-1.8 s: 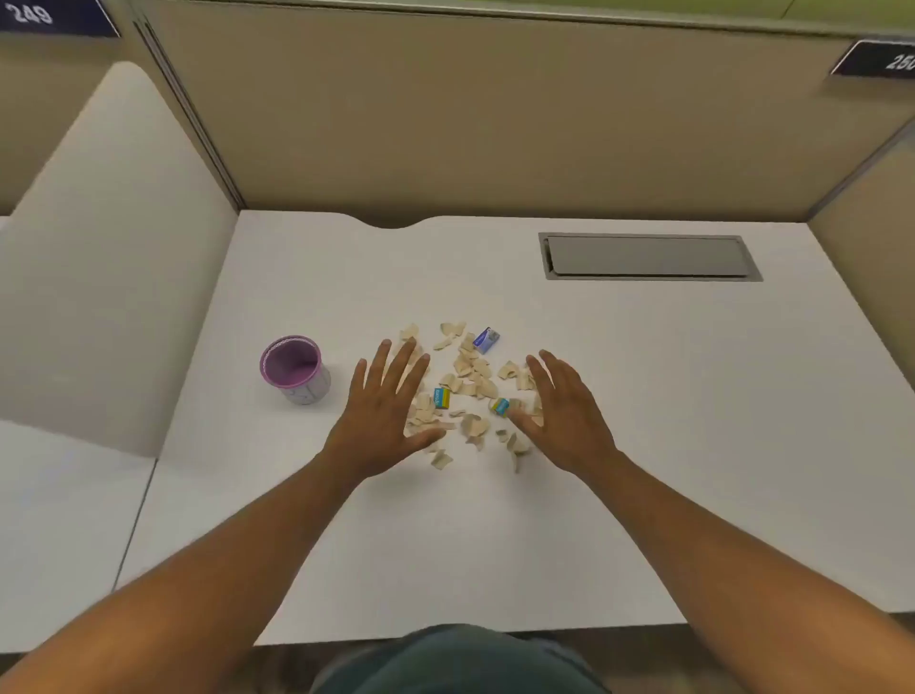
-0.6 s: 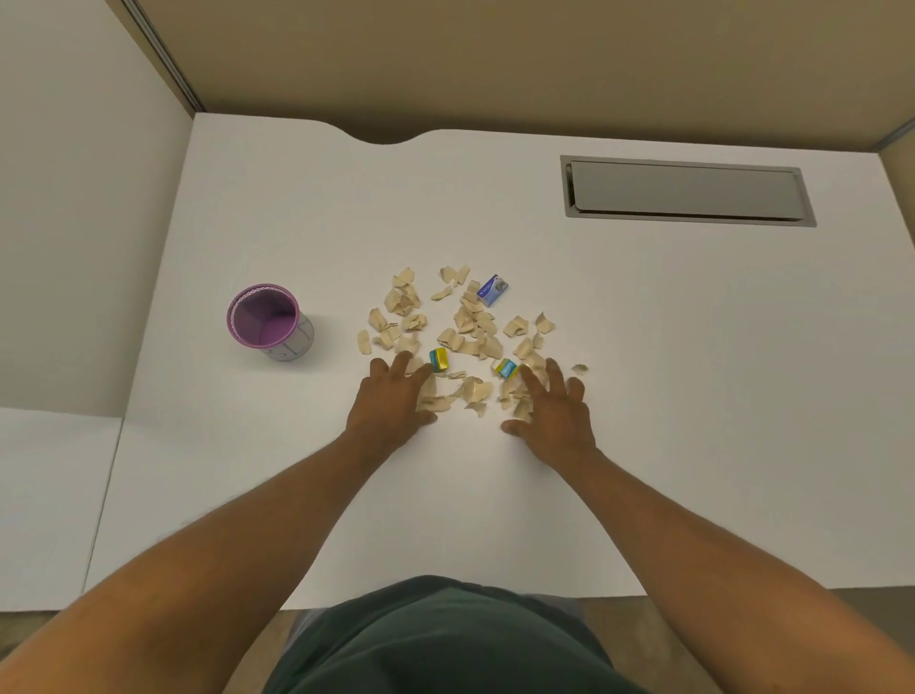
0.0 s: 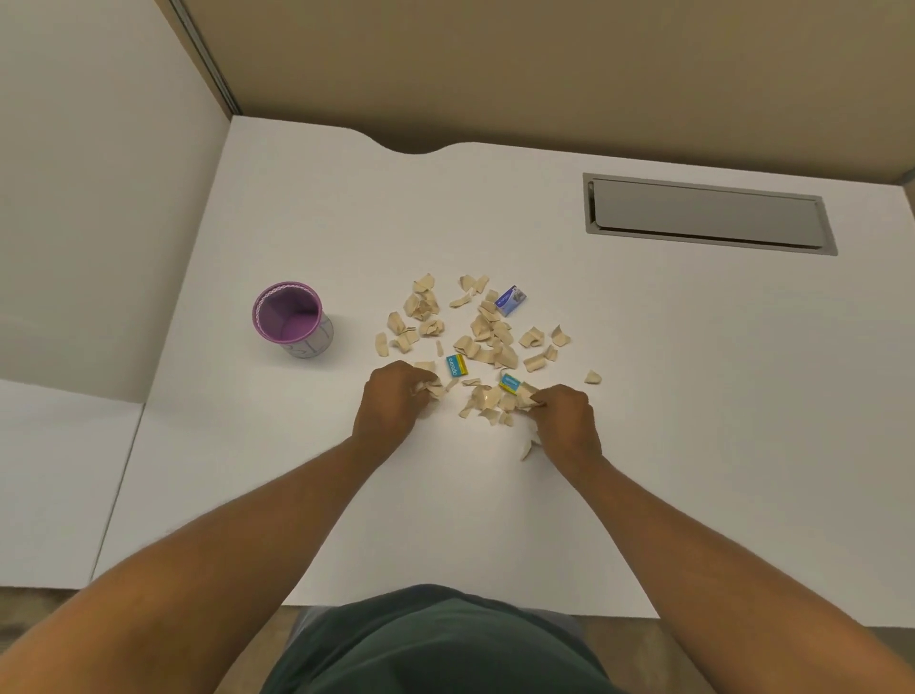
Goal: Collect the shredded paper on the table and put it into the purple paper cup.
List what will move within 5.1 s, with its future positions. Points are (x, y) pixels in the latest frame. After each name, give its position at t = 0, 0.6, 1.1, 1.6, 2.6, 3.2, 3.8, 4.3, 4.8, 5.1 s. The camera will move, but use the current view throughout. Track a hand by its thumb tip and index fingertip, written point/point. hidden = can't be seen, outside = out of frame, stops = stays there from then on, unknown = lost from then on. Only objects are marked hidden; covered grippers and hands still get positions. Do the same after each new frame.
shredded beige paper pieces: (479, 365) (455, 353) (317, 288) (289, 317) (463, 331) (300, 310) (471, 371) (471, 371) (480, 375) (481, 368)
left hand: (427, 393)/(432, 378) (286, 311)/(287, 297) (247, 315)/(256, 319) (345, 400)/(338, 385) (392, 458)/(358, 377) (391, 459)/(360, 376) (389, 460)/(358, 378) (409, 433)/(378, 377) (444, 397)/(440, 347) (406, 387)/(418, 385)
right hand: (541, 413)/(535, 409) (455, 372)/(458, 361) (325, 306)/(320, 296) (285, 303)/(265, 286) (416, 346)/(404, 340) (293, 308)/(287, 307) (299, 270)/(281, 254) (499, 399)/(530, 346) (476, 377)/(469, 333) (506, 376)/(493, 373)

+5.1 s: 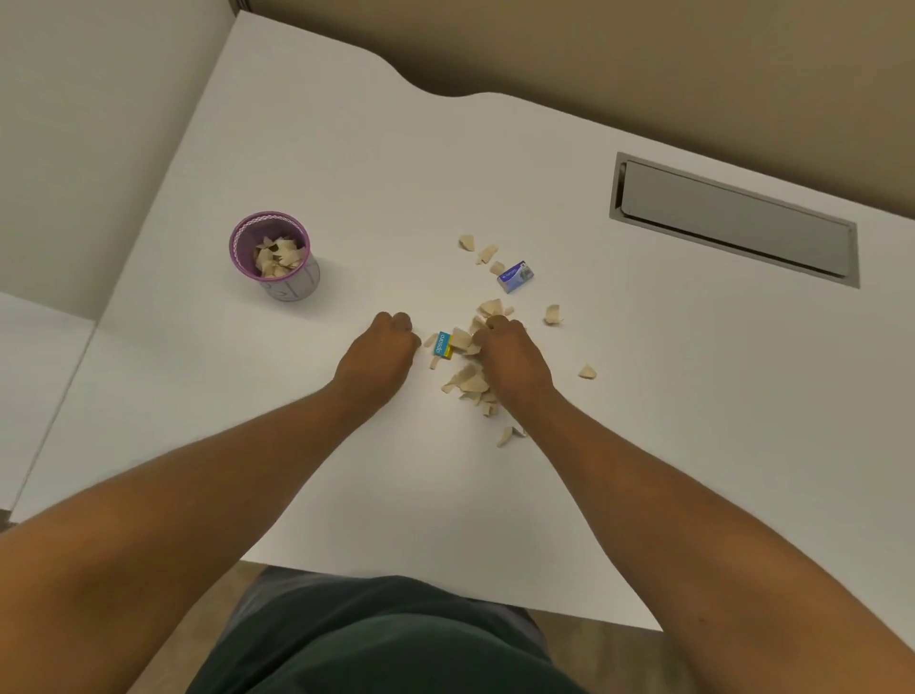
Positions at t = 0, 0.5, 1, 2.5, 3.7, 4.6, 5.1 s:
shredded beige paper pieces: (475, 343) (478, 324) (386, 267) (480, 369) (467, 360) (258, 245) (481, 382)
left hand: (391, 350)/(404, 350) (391, 320)/(393, 317) (261, 216)/(259, 214) (391, 399)/(403, 341) (266, 233)/(270, 224) (351, 382)/(359, 377) (364, 401)/(365, 369)
right hand: (499, 356)/(485, 351) (492, 322)/(489, 316) (390, 280)/(388, 274) (499, 407)/(539, 351) (479, 374)/(463, 364) (284, 244)/(260, 250) (288, 232)/(258, 236)

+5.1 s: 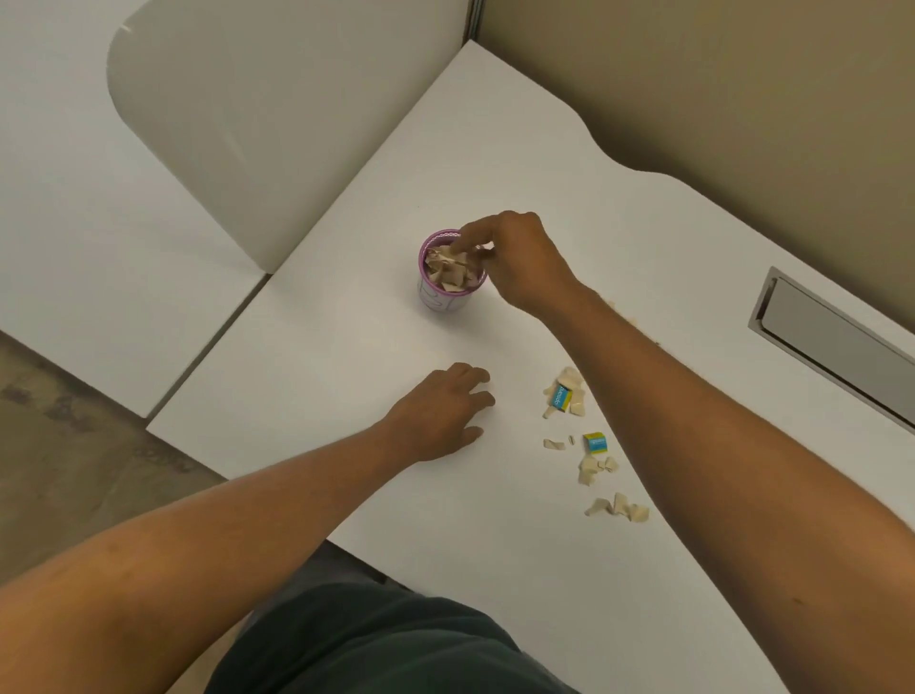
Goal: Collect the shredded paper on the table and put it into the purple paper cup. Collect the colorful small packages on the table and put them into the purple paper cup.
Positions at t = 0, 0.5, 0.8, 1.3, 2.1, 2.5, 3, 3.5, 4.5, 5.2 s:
shredded beige paper pieces: (452, 268) (452, 268) (452, 268) (609, 425) (667, 475) (667, 475) (667, 475) (667, 475) (603, 432) (597, 380)
small teal and yellow package: (562, 398) (562, 398) (562, 398) (555, 409) (517, 352) (517, 382) stops
small blue and white package: (660, 377) (660, 377) (660, 377) (660, 377) (660, 377) (621, 394) (615, 383) (555, 340) stops
left hand: (480, 428)/(488, 397) (517, 425)/(530, 377) (563, 417)/(561, 385) (565, 415)/(563, 393) (530, 356)/(527, 344) (532, 387)/(528, 363) (544, 412)/(562, 407) (472, 406)/(468, 362) (453, 407)/(462, 394) (464, 354)/(481, 339)
right hand: (487, 259)/(459, 254) (625, 344)/(618, 315) (589, 390)/(578, 368) (575, 432)/(575, 388) (586, 427)/(591, 397) (615, 402)/(617, 375) (609, 389)/(619, 371) (576, 395)/(595, 371) (569, 435)/(559, 433) (557, 371)/(550, 375)

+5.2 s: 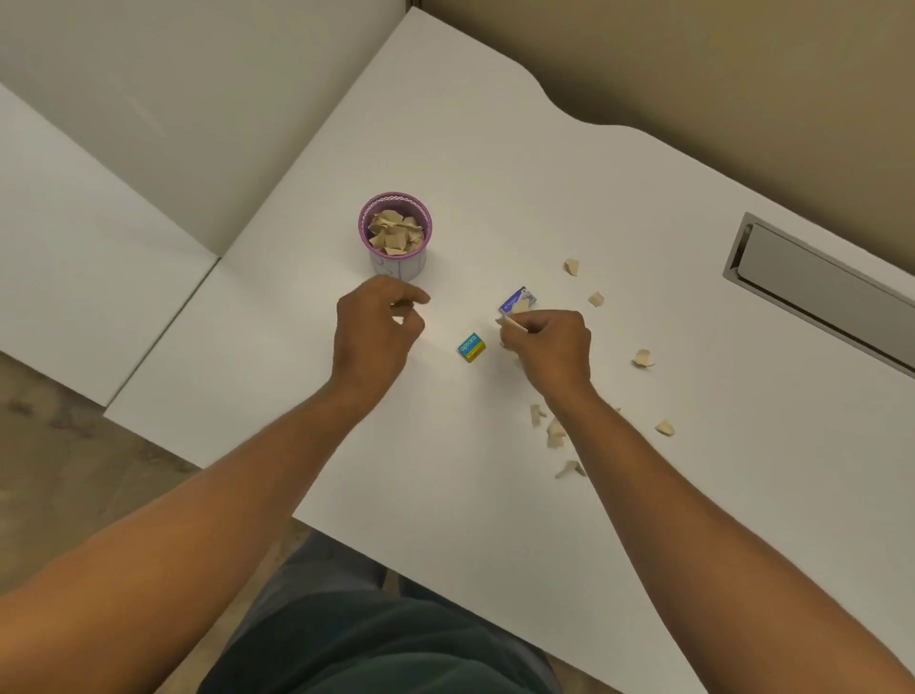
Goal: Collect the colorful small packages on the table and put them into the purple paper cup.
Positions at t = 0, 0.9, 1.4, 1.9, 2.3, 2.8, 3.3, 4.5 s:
shredded beige paper pieces: (515, 318) (391, 221) (390, 224) (394, 228) (399, 222) (568, 434) (557, 422) (392, 224)
left hand: (407, 317)/(423, 300) (366, 229)/(371, 216) (328, 226)/(332, 208) (357, 218)/(363, 223) (393, 187)/(389, 186) (398, 195)/(391, 208) (477, 472)/(490, 419) (448, 497)/(475, 389)
right hand: (506, 329)/(500, 333) (404, 223)/(397, 202) (421, 225)/(406, 230) (445, 217)/(437, 210) (448, 229)/(444, 220) (585, 291)/(572, 266) (546, 349)/(563, 329) (406, 217)/(398, 210)

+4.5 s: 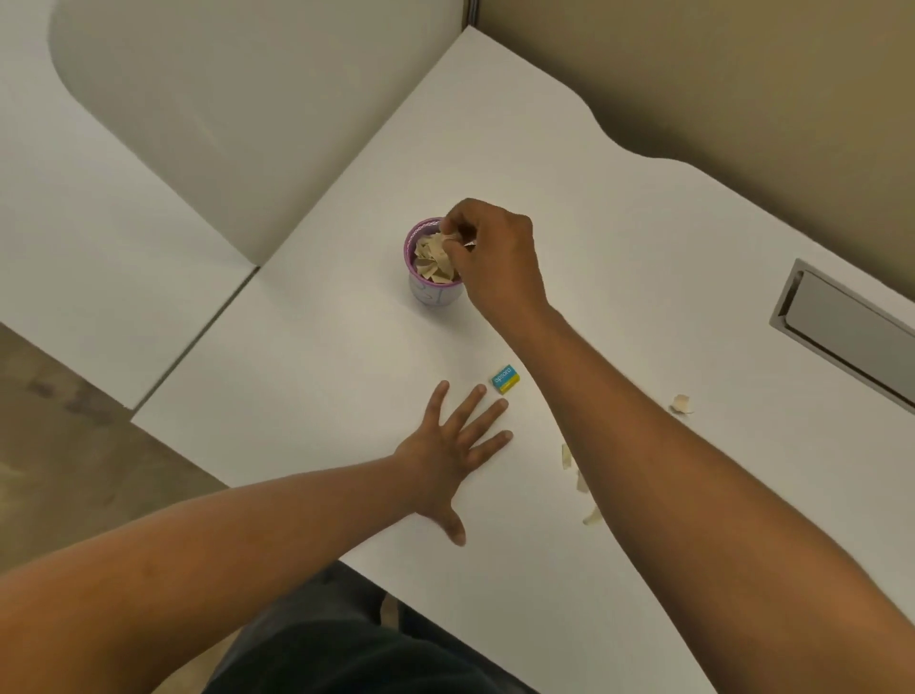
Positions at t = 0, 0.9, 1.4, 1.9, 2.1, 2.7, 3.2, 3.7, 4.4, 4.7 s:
shredded beige paper pieces: (442, 253) (428, 267) (605, 485) (610, 494) (618, 481) (611, 478) (618, 478) (619, 476) (601, 472) (627, 461)
small teal and yellow package: (597, 451) (597, 451) (597, 451) (597, 451) (601, 452) (598, 416) stops
left hand: (472, 535)/(507, 423) (472, 530)/(504, 421) (470, 530)/(504, 417) (568, 493)/(578, 429) (606, 470)/(610, 430) (587, 406)/(585, 382) (611, 501)/(608, 445) (602, 502)/(619, 443) (587, 461)/(590, 454) (574, 440)/(575, 431)
right hand: (456, 247)/(449, 240) (447, 267)/(435, 266) (612, 320)/(608, 308) (595, 527)/(640, 466) (591, 500)/(632, 450) (659, 445)/(680, 422) (670, 481)/(671, 461) (635, 499)/(657, 460) (631, 493)/(616, 480) (621, 470)/(622, 462)

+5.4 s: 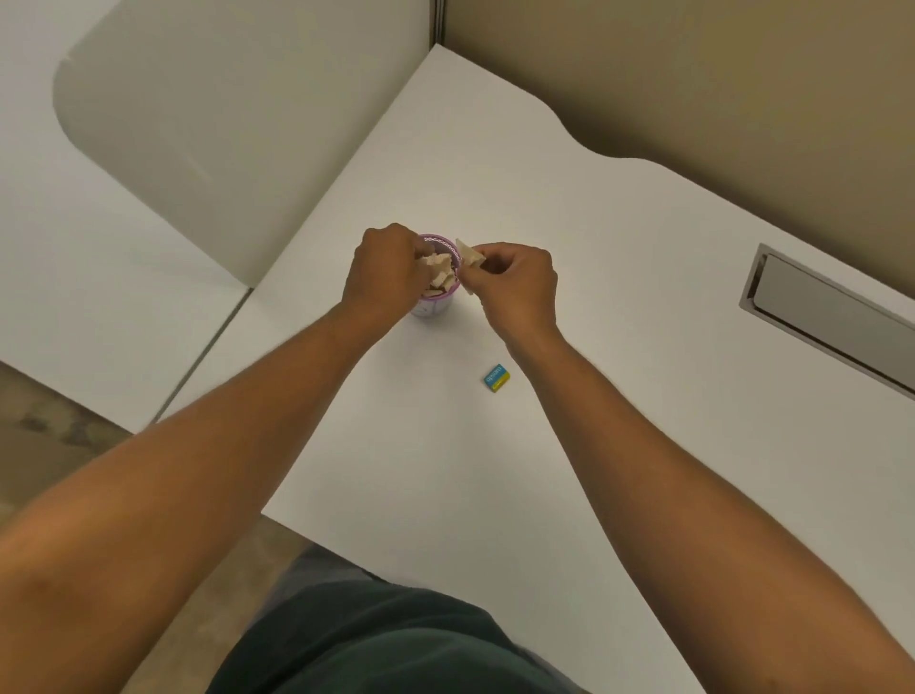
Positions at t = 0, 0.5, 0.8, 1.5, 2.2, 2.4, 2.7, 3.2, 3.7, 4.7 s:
shredded beige paper pieces: (455, 262) (421, 270) (428, 270) stops
small teal and yellow package: (496, 378) (496, 378) (496, 378) (496, 378) (496, 378) (496, 378) (496, 378) (499, 378) (478, 297) (415, 259)
small teal and yellow package: (586, 406) (586, 406) (586, 406) (586, 406) (586, 406) (586, 406) (586, 406) (586, 406) (551, 378) (430, 270)
left hand: (432, 269)/(439, 266) (410, 258)/(418, 248) (417, 266)/(419, 245) (494, 411)/(506, 402) (491, 411)/(482, 353) (486, 412)/(478, 357) (485, 411)/(479, 349) (505, 392)/(499, 356) (482, 299)/(476, 279) (411, 263)/(407, 253)
right hand: (463, 264)/(461, 262) (432, 277)/(415, 276) (455, 272)/(448, 238) (612, 452)/(605, 427) (570, 417)/(573, 393) (489, 299)/(488, 274) (438, 274)/(432, 257) (573, 400)/(584, 381) (541, 382)/(543, 364) (434, 279)/(430, 283)

